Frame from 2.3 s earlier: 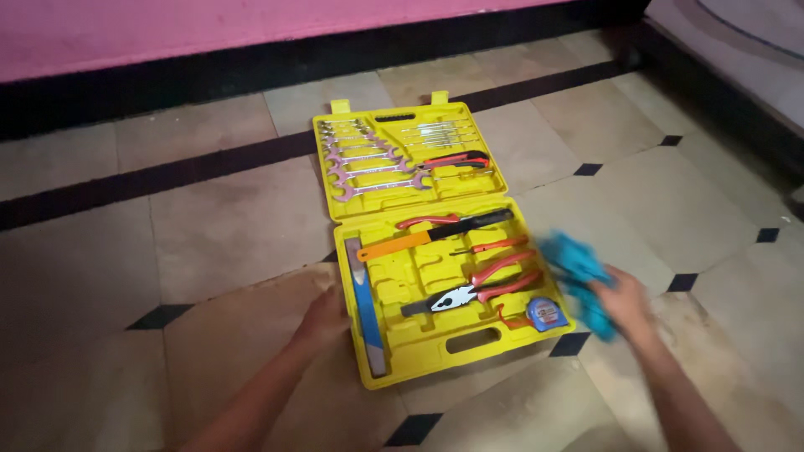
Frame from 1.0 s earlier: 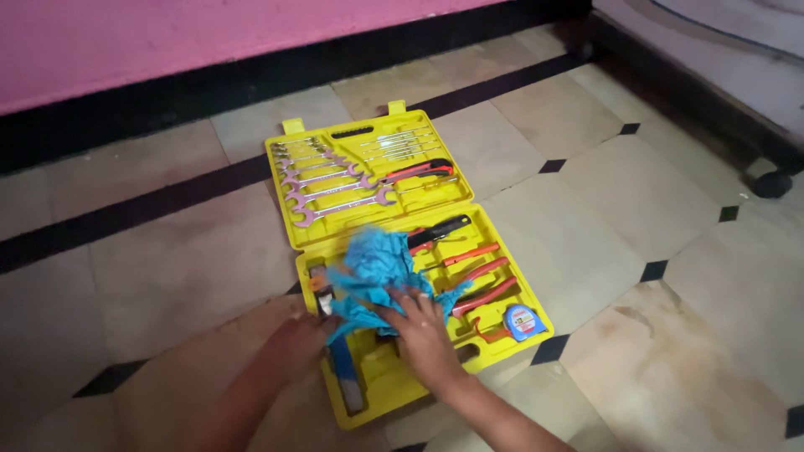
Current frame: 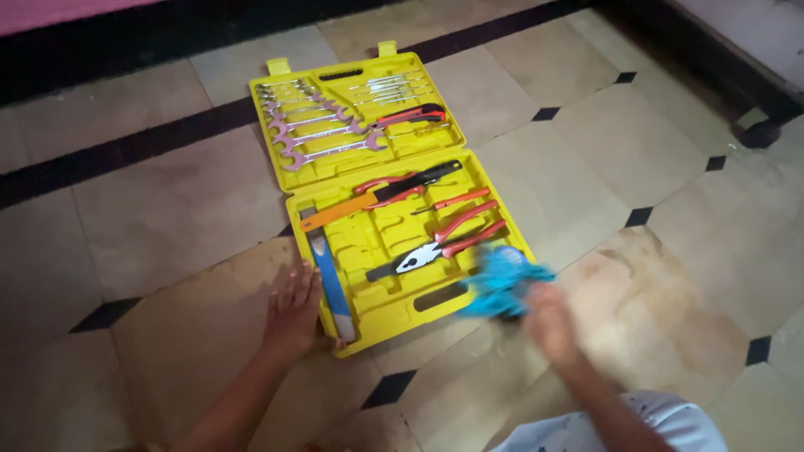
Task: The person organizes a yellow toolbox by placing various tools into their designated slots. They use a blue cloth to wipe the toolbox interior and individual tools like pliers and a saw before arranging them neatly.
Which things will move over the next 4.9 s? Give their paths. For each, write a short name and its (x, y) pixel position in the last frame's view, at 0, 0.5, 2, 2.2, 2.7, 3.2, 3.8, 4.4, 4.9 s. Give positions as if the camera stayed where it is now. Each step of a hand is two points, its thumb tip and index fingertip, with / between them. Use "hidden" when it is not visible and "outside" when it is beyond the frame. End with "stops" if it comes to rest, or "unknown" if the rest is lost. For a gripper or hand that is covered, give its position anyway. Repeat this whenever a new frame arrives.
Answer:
blue cleaning cloth: (505, 284) (433, 303) (468, 330) (474, 322) (457, 320) (438, 327) (460, 324) (444, 332) (458, 325)
left hand: (343, 348)/(315, 269) (339, 356)/(317, 273) (341, 354)/(328, 292) (342, 353)/(332, 295) (341, 350)/(331, 297) (336, 354)/(328, 297) (331, 353)/(326, 298) (328, 349)/(328, 288) (333, 354)/(321, 290)
right hand: (524, 306)/(521, 291) (466, 327)/(449, 305) (481, 329)/(469, 318) (480, 324)/(468, 313) (455, 320)/(445, 308) (446, 325)/(438, 317) (477, 318)/(467, 308) (434, 318)/(429, 312) (461, 313)/(451, 309)

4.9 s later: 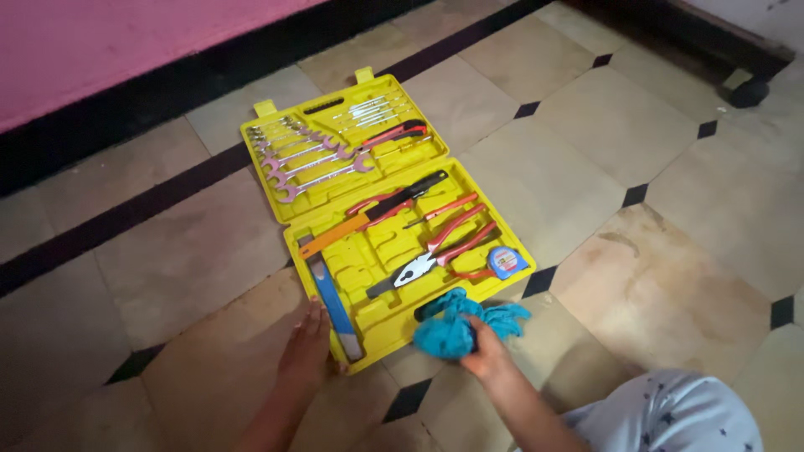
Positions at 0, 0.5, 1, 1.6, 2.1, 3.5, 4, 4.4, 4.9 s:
blue cleaning cloth: (461, 325) (513, 289) (418, 278) (557, 248) (515, 226) (313, 200) (371, 173) (320, 195) (392, 165)
left hand: (341, 370)/(322, 309) (338, 370)/(321, 310) (334, 370)/(315, 310) (333, 361)/(324, 307) (329, 334)/(319, 297) (284, 214)/(280, 214) (288, 215)/(284, 221) (289, 221)/(277, 219) (286, 223)/(280, 227)
right hand: (462, 313)/(452, 311) (493, 305)/(492, 293) (427, 312)/(432, 290) (549, 254)/(559, 245) (512, 230)/(524, 229) (323, 203)/(324, 203) (377, 181)/(369, 179) (318, 197)/(305, 191) (403, 166)/(396, 159)

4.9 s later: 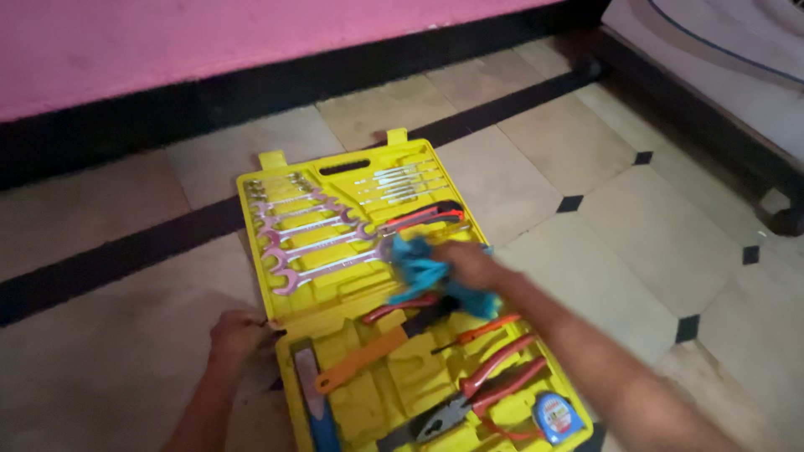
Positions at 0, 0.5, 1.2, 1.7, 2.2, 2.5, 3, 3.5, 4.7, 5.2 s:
blue cleaning cloth: (430, 271) (509, 188) (536, 252) outside (365, 133) (224, 101) (236, 147) (350, 109) (529, 225) (601, 372)
left hand: (279, 325)/(269, 329) (279, 317)/(279, 321) (277, 318)/(263, 316) (278, 318)/(267, 319) (277, 314)/(269, 310) (280, 307)/(268, 307) (280, 303)/(272, 305) (279, 315)/(276, 317) (264, 318)/(251, 313) (240, 365)/(222, 370)
right hand: (444, 275)/(435, 264) (554, 196)/(561, 189) (520, 242)/(530, 236) (366, 133)/(368, 128) (403, 129)/(401, 121) (292, 111)/(265, 92) (278, 139)/(266, 134) (388, 115)/(378, 98) (550, 241)/(543, 231) (587, 384)/(581, 373)

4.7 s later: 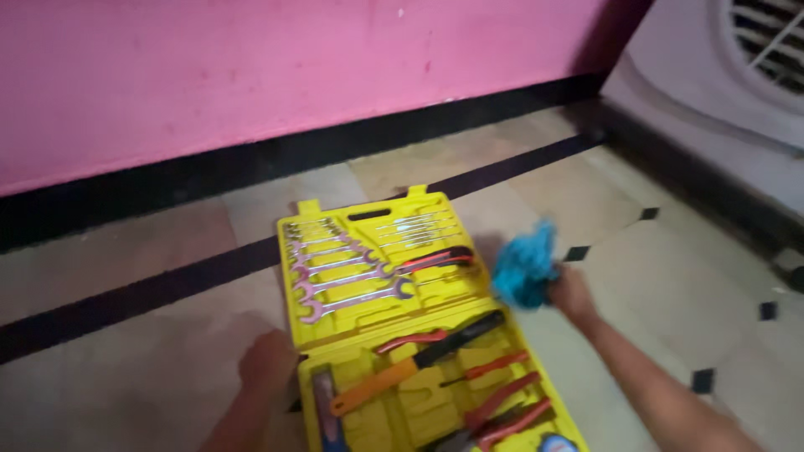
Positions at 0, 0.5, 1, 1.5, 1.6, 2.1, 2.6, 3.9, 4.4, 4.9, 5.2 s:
blue cleaning cloth: (525, 267) (597, 403) (607, 427) outside outside outside outside outside outside outside outside
red-handled combination pliers: (484, 427) (484, 427) (484, 427) (484, 427) (484, 427) (476, 443) (486, 395) outside outside outside outside
left hand: (296, 347)/(285, 343) (277, 384)/(261, 390) outside outside outside outside outside outside outside outside outside
right hand: (549, 284)/(543, 275) (592, 422)/(587, 411) (599, 438)/(608, 427) outside outside/(671, 451) (533, 447)/(527, 432) outside outside outside outside outside

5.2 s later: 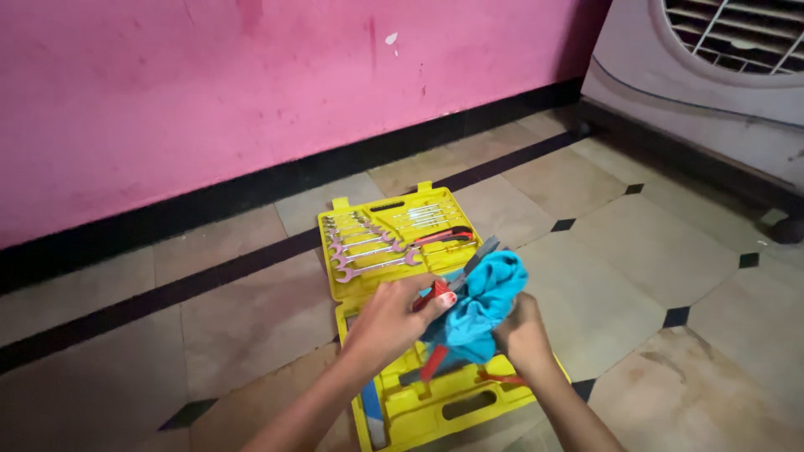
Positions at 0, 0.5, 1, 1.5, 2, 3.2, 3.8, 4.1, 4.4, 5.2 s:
blue cleaning cloth: (480, 308) (529, 326) (552, 325) (464, 362) (444, 377) (672, 412) (602, 310) (455, 323) (423, 347) (533, 260)
red-handled combination pliers: (450, 295) (474, 324) (483, 326) (473, 295) (444, 273) (377, 237) (401, 259) (432, 270) (396, 246) (386, 248)
left hand: (452, 300)/(439, 285) (474, 327)/(467, 328) (455, 318)/(475, 328) (447, 299)/(465, 306) (417, 270)/(425, 293) (365, 244)/(374, 252) (384, 263)/(386, 276) (413, 269)/(421, 271) (370, 249)/(383, 264) (404, 264)/(404, 268)
right hand: (482, 314)/(478, 298) (554, 296)/(559, 264) (563, 308)/(554, 293) (528, 349)/(483, 333) (435, 406)/(447, 347) (604, 408)/(636, 381) (621, 307)/(622, 281) (427, 327)/(435, 301) (405, 348)/(417, 319) (515, 261)/(524, 249)

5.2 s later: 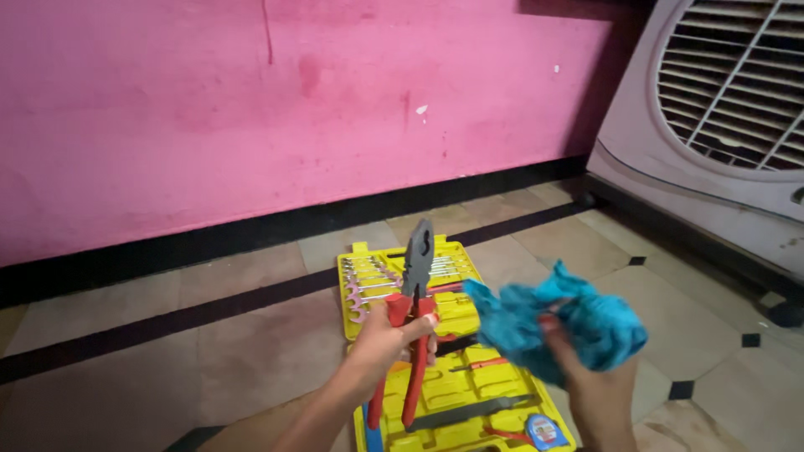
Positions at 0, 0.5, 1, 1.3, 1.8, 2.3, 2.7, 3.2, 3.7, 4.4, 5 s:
blue cleaning cloth: (557, 326) (525, 266) (522, 309) (548, 294) (634, 280) (578, 247) (601, 280) (622, 421) (621, 421) (612, 408) (591, 400)
red-handled combination pliers: (411, 301) (455, 341) (482, 347) (502, 313) (479, 274) (465, 267) (461, 277) (424, 269) (420, 287) (414, 299) (410, 293)
left hand: (433, 319)/(432, 323) (468, 366)/(464, 369) (476, 368)/(467, 341) (454, 378)/(436, 324) (431, 329)/(407, 285) (418, 313)/(402, 278) (420, 324)/(398, 286) (393, 328)/(370, 294) (389, 348)/(366, 305) (379, 360)/(356, 312) (376, 351)/(359, 307)
right hand: (537, 326)/(545, 315) (521, 268)/(533, 252) (500, 317)/(513, 290) (550, 292)/(550, 280) (611, 284)/(622, 252) (564, 270)/(572, 237) (595, 266)/(592, 258) (627, 436)/(654, 416) (598, 437)/(608, 409) (619, 404)/(619, 395) (595, 426)/(601, 402)

